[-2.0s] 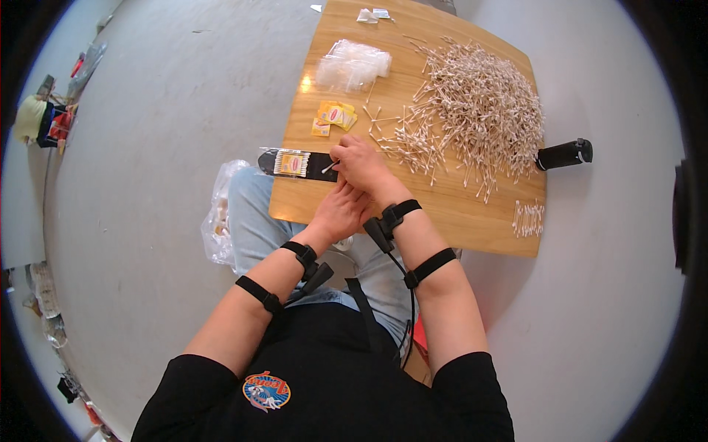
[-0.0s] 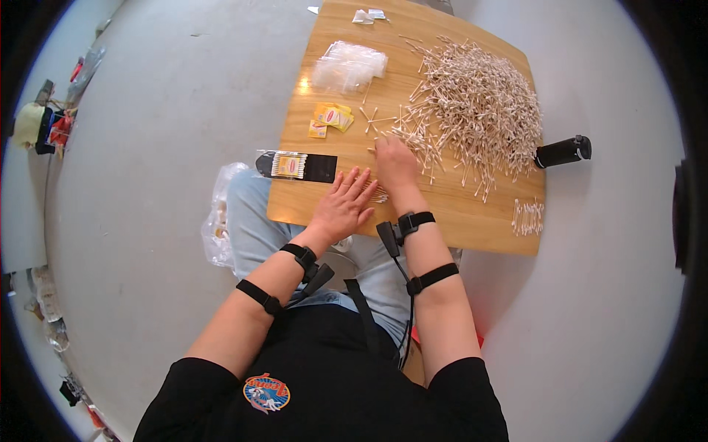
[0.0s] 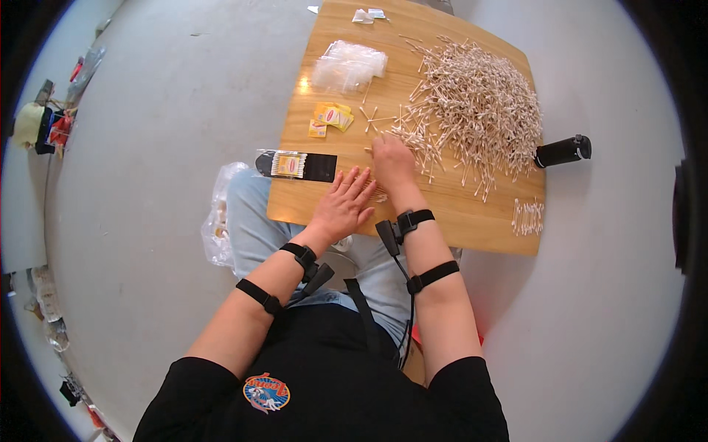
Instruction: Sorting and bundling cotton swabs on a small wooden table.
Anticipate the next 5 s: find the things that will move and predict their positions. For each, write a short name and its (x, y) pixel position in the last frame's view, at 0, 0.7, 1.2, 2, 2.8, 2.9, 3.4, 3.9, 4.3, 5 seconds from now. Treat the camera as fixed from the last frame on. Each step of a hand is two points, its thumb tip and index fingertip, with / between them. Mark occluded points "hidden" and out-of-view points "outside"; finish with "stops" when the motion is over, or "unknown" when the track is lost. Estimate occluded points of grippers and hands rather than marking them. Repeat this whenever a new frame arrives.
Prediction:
right hand: (376, 149)/(376, 148) (408, 164)/(409, 162) (399, 176)/(407, 169) (412, 174)/(419, 170) (385, 181)/(389, 179) (387, 174)/(392, 172) (393, 180)/(394, 174) (391, 181)/(388, 178) (392, 180)/(388, 176) (396, 161)/(399, 158)

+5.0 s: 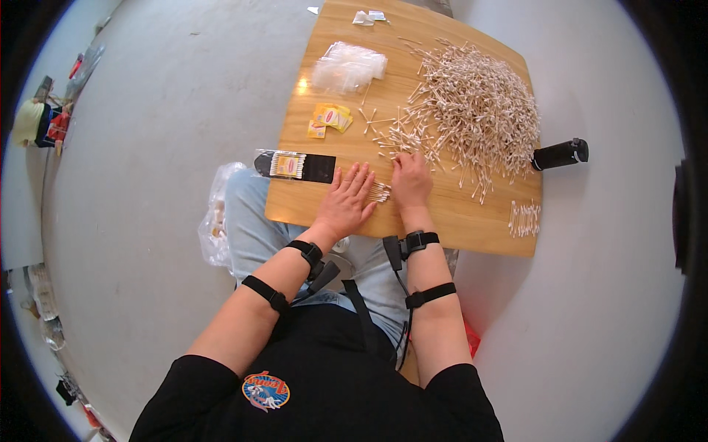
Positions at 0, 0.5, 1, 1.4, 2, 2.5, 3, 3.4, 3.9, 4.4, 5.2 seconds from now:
right hand: (395, 162)/(398, 160) (387, 176)/(394, 174) (390, 170)/(394, 170) (389, 187)/(390, 175) (373, 206)/(386, 181) (370, 201)/(382, 176) (365, 201)/(375, 174) (362, 203)/(374, 175) (390, 205)/(383, 199) (386, 203)/(381, 197) (384, 201)/(381, 192)

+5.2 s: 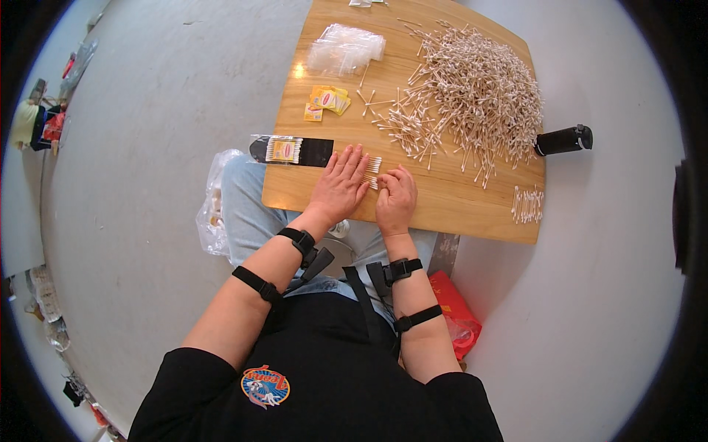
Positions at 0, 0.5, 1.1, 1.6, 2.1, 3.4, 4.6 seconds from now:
row of cotton swabs: (372, 172) (372, 172) (371, 172) (371, 172) (371, 172) (359, 168) (308, 149)
right hand: (385, 185)/(382, 176) (384, 182)/(382, 172) (382, 181)/(383, 167) (379, 180)/(383, 161) (377, 180)/(380, 164) (369, 187)/(378, 159) (316, 172)/(321, 141)

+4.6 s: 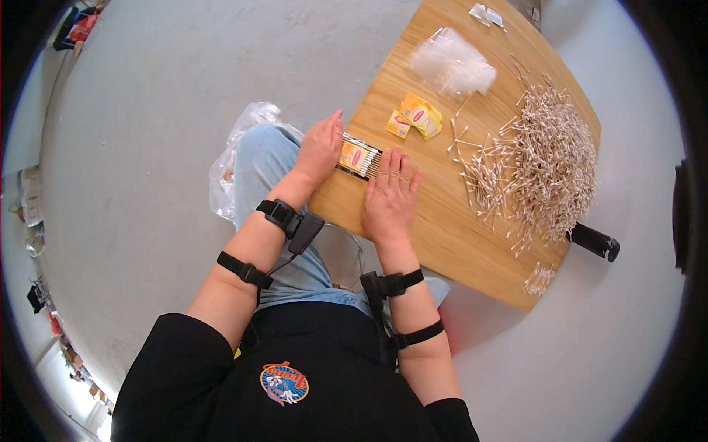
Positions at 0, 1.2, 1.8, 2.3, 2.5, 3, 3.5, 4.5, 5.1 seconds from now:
row of cotton swabs: (381, 166) hidden (367, 161) (367, 161) (362, 159) (353, 155) stops

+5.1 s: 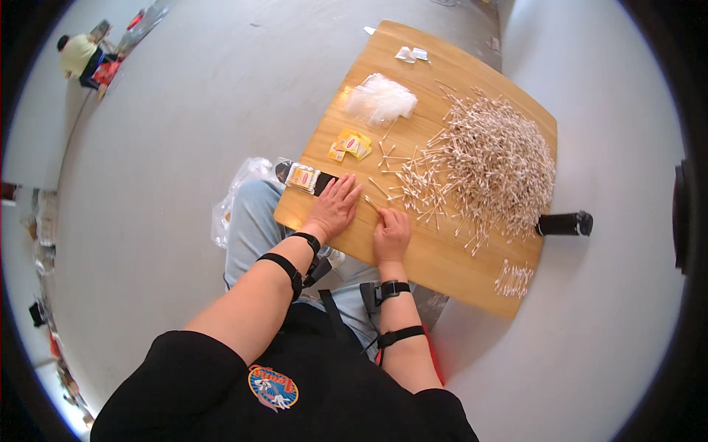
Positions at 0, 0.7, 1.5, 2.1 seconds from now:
single cotton swab: (379, 188) (378, 189) (369, 209) (369, 209)
right hand: (383, 217)/(380, 211) (388, 200)/(390, 192) (395, 216)/(398, 214) (378, 209)/(378, 206)

